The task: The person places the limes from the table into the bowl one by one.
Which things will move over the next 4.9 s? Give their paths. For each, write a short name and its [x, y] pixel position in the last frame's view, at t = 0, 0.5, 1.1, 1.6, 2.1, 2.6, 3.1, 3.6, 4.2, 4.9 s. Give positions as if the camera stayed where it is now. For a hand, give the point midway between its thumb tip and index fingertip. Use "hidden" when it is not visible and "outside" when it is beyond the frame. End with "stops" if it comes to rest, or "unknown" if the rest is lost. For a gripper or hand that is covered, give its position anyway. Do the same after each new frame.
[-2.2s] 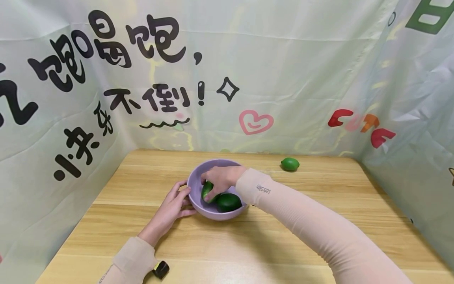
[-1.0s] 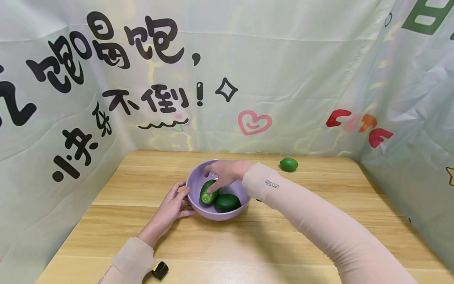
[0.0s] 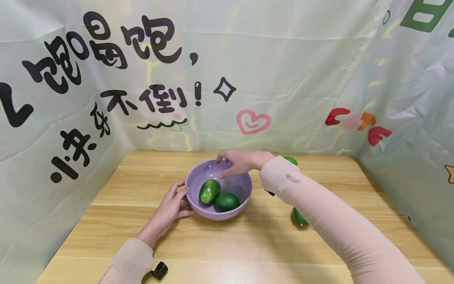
right hand: [221, 171] [233, 165] [250, 164] [261, 168] [270, 174] [279, 179] [287, 189] [294, 202] [299, 213] [300, 217]

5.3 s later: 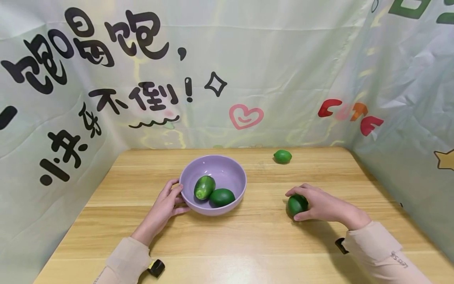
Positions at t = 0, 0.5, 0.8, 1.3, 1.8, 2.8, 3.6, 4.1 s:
dark green lime: [298, 206] [298, 206] [298, 206] [297, 206] [298, 204] [297, 201] [294, 193] [292, 188]
right hand: [293, 210] [293, 211] [293, 211] [293, 211] [294, 209] [292, 205] [290, 198] [288, 193]

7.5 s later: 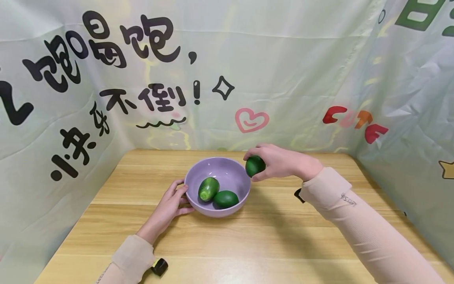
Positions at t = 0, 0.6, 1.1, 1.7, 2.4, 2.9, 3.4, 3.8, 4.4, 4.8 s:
dark green lime: [255, 166] [246, 167] [238, 170] [230, 173] [227, 178] [227, 180] [226, 181] stops
right hand: [253, 171] [243, 172] [235, 173] [228, 176] [225, 182] stops

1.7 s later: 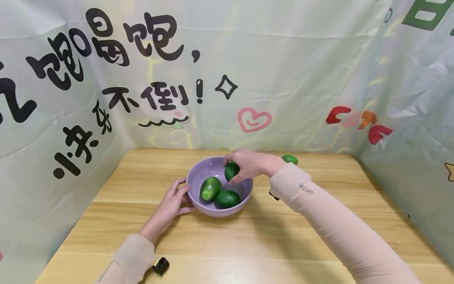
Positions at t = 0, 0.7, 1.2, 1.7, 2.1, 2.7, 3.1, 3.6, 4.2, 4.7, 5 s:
dark green lime: [233, 173] [230, 177] [229, 179] [228, 181] stops
right hand: [231, 175] [227, 182] [226, 183] [225, 184] [225, 185] [225, 186] [226, 184] [228, 181] [230, 173] [233, 169] [236, 166]

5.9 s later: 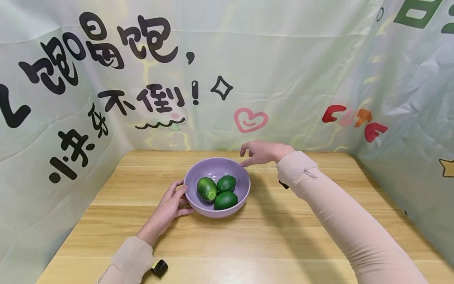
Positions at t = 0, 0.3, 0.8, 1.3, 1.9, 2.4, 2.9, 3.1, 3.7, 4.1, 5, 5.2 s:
right hand: [245, 162] [251, 160] [267, 158] [275, 157] [281, 157] [283, 158] [283, 159] [284, 160] [285, 161] stops

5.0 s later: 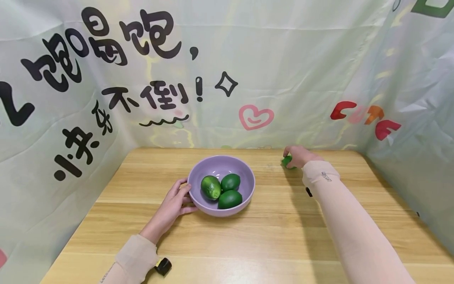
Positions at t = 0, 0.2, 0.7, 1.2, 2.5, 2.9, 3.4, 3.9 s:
small bright green lime: [289, 161] [289, 161] [289, 161] [290, 160] [276, 146] [272, 144] [266, 141] [258, 138]
right hand: [290, 162] [290, 162] [290, 162] [291, 162] [277, 148] [272, 146] [266, 142] [258, 141]

